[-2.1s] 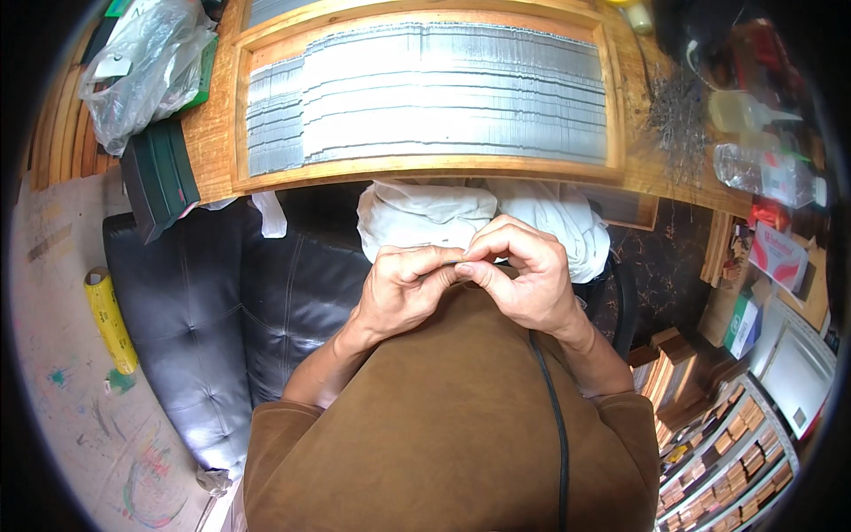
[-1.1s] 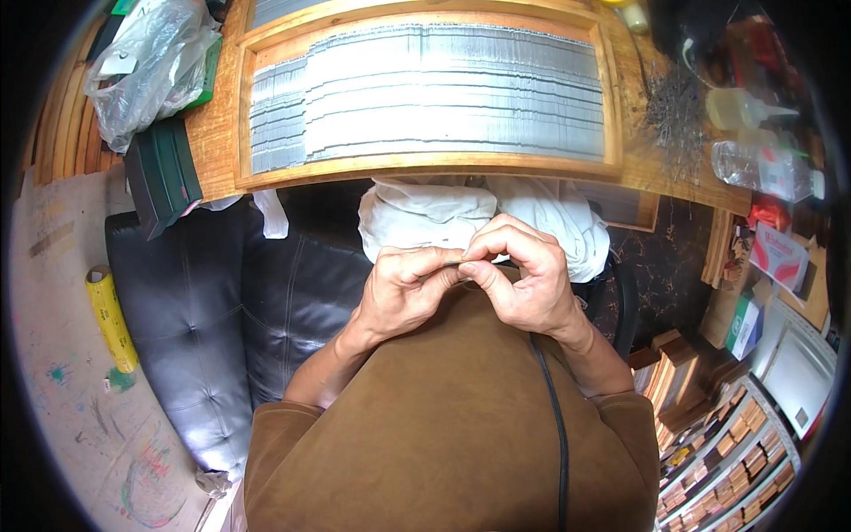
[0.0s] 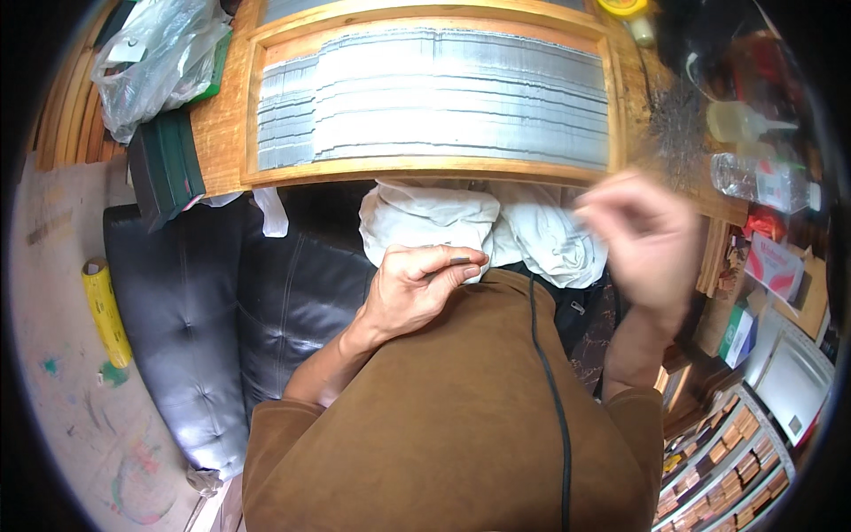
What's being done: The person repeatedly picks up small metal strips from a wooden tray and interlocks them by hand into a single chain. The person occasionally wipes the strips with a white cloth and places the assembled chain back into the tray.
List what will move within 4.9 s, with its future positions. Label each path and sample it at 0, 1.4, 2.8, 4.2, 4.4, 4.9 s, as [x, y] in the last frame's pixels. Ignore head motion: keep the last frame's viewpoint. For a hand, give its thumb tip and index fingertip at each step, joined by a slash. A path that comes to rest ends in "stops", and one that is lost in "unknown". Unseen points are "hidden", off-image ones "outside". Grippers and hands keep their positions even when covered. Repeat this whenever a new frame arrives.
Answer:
stack of thin metal strips: [460, 262] [460, 272] [470, 247] [480, 242] [483, 253] [461, 266]
left hand: [471, 269]/[481, 257] [473, 276]/[484, 257] [487, 255]/[490, 252] [494, 227]/[494, 231] [489, 255]/[492, 255] [469, 269]/[479, 257]
right hand: [593, 206]/[592, 200] [473, 270]/[473, 260] [609, 207]/[604, 203] [490, 289]/[495, 273] [487, 246]/[484, 226] [468, 267]/[465, 253]

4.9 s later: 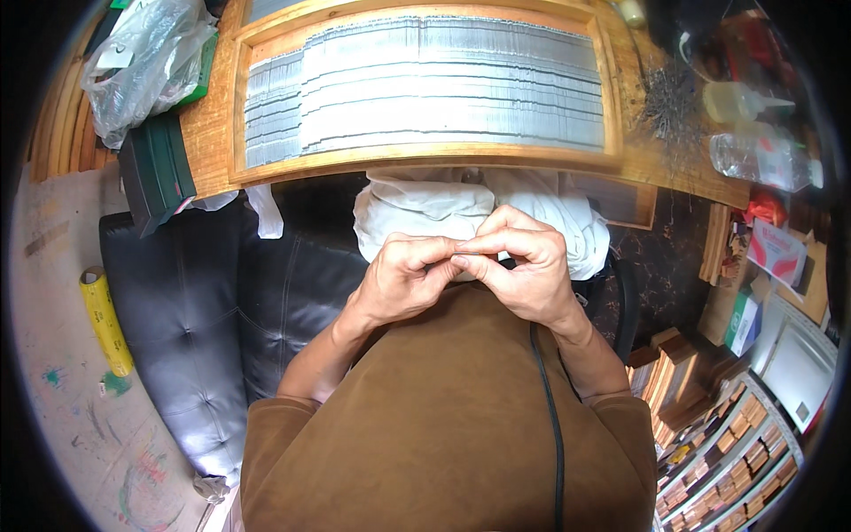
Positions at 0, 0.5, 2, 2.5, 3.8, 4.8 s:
right hand: [462, 259]/[458, 244] [459, 260]/[461, 249] [468, 263]/[472, 250] [468, 261]/[476, 253] [724, 144]/[726, 133] [468, 260]/[467, 249]

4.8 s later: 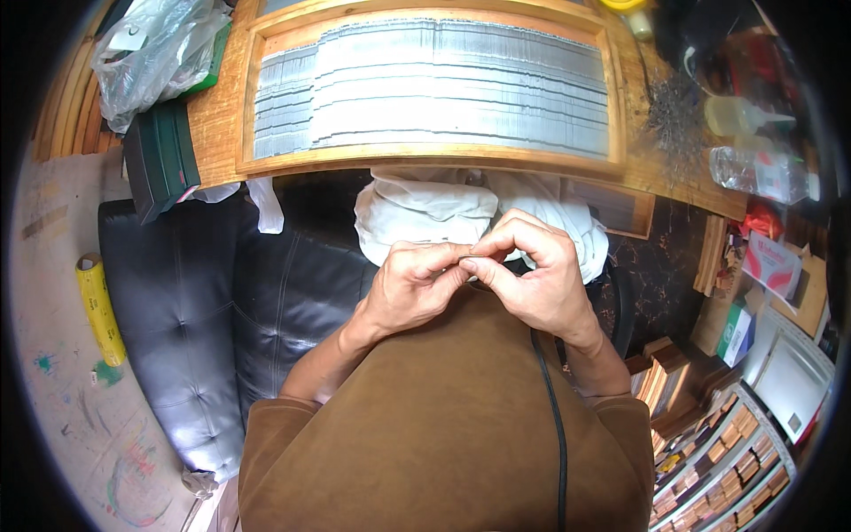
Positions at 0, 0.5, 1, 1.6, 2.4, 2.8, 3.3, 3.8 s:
stack of thin metal strips: [461, 263] [461, 240] [485, 226] [582, 222] [494, 243] [499, 237] [484, 223] [486, 239]
left hand: [473, 265]/[483, 252] [465, 221]/[466, 222] [499, 230]/[497, 226] [526, 221]/[530, 208] [505, 217]/[506, 205] [513, 225]/[513, 221] [496, 206]/[499, 206] [500, 222]/[495, 229]
right hand: [473, 260]/[473, 249] [482, 285]/[495, 252] [491, 281]/[485, 274] [555, 254]/[551, 249] [492, 289]/[486, 285] [489, 294]/[484, 285] [475, 288]/[469, 278] [499, 251]/[512, 241]

